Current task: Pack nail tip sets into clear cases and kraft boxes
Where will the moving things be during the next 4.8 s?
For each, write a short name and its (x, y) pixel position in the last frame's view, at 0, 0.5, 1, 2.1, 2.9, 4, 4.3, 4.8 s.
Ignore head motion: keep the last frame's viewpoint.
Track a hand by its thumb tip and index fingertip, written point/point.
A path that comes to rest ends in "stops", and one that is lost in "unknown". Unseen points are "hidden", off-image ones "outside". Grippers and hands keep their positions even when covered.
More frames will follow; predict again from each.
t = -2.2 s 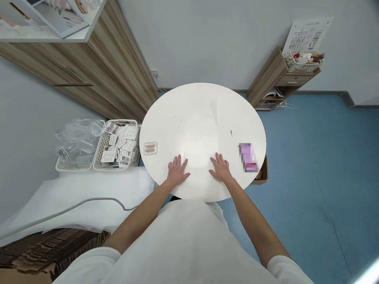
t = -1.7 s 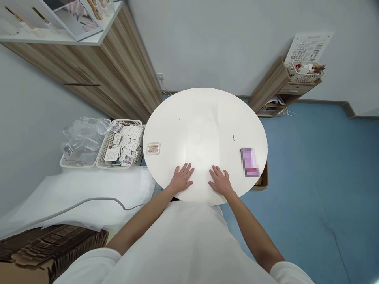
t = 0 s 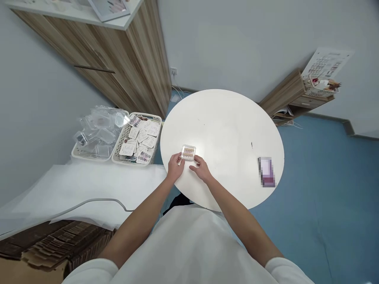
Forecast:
clear case of nail tips: (188, 152) (224, 174) (222, 176) (222, 188) (222, 188) hidden hidden hidden
white foam wrapping sheet: (219, 152) (219, 152) (219, 152) (218, 160) (219, 159) (220, 160) (220, 165) (220, 161)
left hand: (183, 160)/(182, 153) (218, 181)/(218, 173) (215, 186)/(218, 177) (209, 200)/(208, 201) (218, 204)/(223, 201) (213, 199)/(218, 194) (213, 206)/(218, 202) (218, 188)/(219, 186)
right hand: (190, 167)/(193, 156) (231, 185)/(228, 177) (229, 189)/(225, 180) (227, 210)/(227, 205) (230, 191)/(230, 192) (221, 201)/(220, 194) (222, 208)/(221, 202) (226, 188)/(224, 186)

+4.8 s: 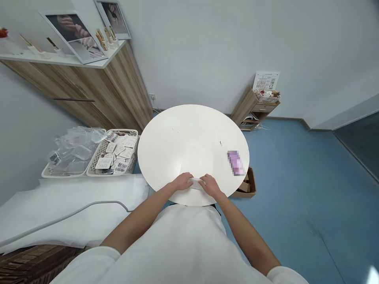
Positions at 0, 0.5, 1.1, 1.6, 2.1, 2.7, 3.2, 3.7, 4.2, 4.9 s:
white foam wrapping sheet: (196, 163) (194, 163) (196, 163) (195, 172) (196, 169) (196, 167) (195, 168) (193, 177) (193, 173) (194, 171)
left hand: (193, 183)/(194, 181) (185, 175)/(184, 176) (193, 186)/(197, 178) (192, 202)/(196, 190) (193, 180)/(193, 180) (181, 174)/(180, 168) (190, 190)/(195, 180) (190, 200)/(193, 191) (184, 179)/(184, 178) (191, 189)/(194, 177)
right hand: (200, 182)/(199, 181) (205, 176)/(203, 176) (198, 189)/(198, 182) (199, 202)/(198, 194) (200, 180)/(200, 181) (213, 178)/(213, 171) (199, 191)/(197, 179) (197, 201)/(197, 191) (204, 179)/(203, 176) (201, 189)/(198, 179)

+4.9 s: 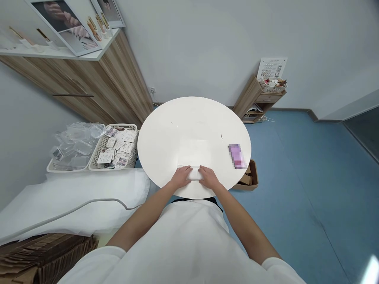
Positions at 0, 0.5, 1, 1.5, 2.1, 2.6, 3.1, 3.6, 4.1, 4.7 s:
white foam wrapping sheet: (194, 165) (195, 178) (194, 172) (196, 170) (195, 171) (194, 170) (192, 170) (198, 163) stops
left hand: (191, 182)/(193, 171) (191, 196)/(193, 186) (187, 171)/(186, 173) (188, 180)/(192, 173) (192, 187)/(198, 176) (194, 190)/(201, 177) (195, 191)/(200, 176) (205, 187)/(208, 173) (207, 186)/(208, 171) (201, 184)/(202, 176)
right hand: (201, 182)/(198, 173) (202, 198)/(200, 189) (204, 173)/(204, 176) (210, 179)/(216, 171) (207, 172)/(215, 170) (205, 172)/(215, 167) (205, 170)/(205, 170) (210, 166)/(209, 166) (207, 171)/(202, 167) (205, 177)/(202, 167)

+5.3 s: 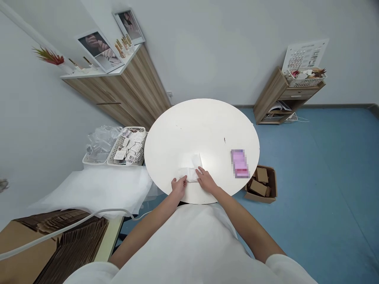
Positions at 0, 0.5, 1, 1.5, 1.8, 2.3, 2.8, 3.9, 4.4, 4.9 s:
white foam wrapping sheet: (191, 170) (192, 169) (192, 169) (192, 169) (191, 169) (192, 180) (193, 176) stops
left hand: (187, 176)/(179, 175) (190, 183)/(191, 182) (194, 194)/(198, 186) (190, 185)/(196, 177) (191, 185)/(195, 176) (192, 198)/(194, 183) (192, 184)/(189, 182) (189, 179)/(193, 176) (191, 183)/(192, 175) (188, 181)/(184, 174)
right hand: (199, 179)/(196, 170) (195, 183)/(192, 173) (194, 179)/(193, 173) (198, 178)/(194, 171) (194, 186)/(189, 174) (196, 197)/(190, 183) (195, 180)/(196, 183) (197, 175)/(196, 175) (199, 177)/(196, 174) (199, 189)/(199, 179)

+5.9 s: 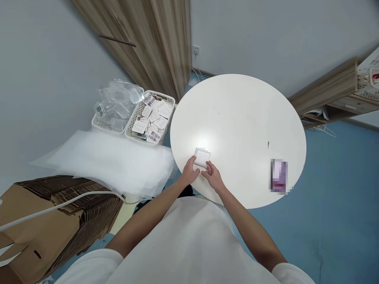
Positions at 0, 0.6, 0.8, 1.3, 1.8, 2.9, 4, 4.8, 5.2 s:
white foam wrapping sheet: (202, 158) (186, 134) (186, 131) stops
flat kraft box blank: (36, 225) (36, 225) (36, 225) (36, 225) (36, 225) (40, 225) (46, 219) (40, 221) (72, 209)
left hand: (198, 169)/(196, 157) (184, 146)/(179, 134) (184, 144)/(179, 132) (180, 156)/(175, 144) (174, 189)/(173, 182) (67, 246)/(61, 237) (62, 254)/(54, 244) (31, 279)/(20, 268) (39, 269)/(29, 263)
right hand: (203, 171)/(207, 160) (182, 144)/(190, 134) (181, 141)/(189, 132) (185, 159)/(190, 148) (187, 189)/(185, 181) (73, 244)/(58, 235) (59, 223)/(57, 216) (55, 218)/(56, 192) (82, 213)/(89, 188)

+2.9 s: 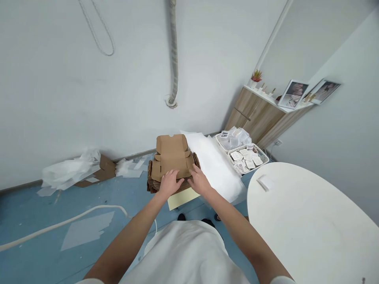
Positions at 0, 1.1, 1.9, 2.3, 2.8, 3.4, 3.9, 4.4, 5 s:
flat kraft box blank: (173, 158) (176, 158) (184, 158) (193, 166) (229, 195) (292, 252) (295, 247) (301, 248) (292, 245)
left hand: (183, 179)/(181, 172) (180, 180)/(179, 172) (178, 178)/(176, 168) (168, 177)/(165, 170) (215, 187)/(212, 182) (286, 236)/(283, 230) (278, 225)/(278, 223) (284, 248)/(289, 244) (282, 246)/(280, 249)
right hand: (190, 181)/(188, 170) (195, 166)/(192, 162) (206, 163)/(210, 153) (217, 172)/(223, 163) (267, 222)/(267, 211) outside outside outside (328, 271)/(325, 261)

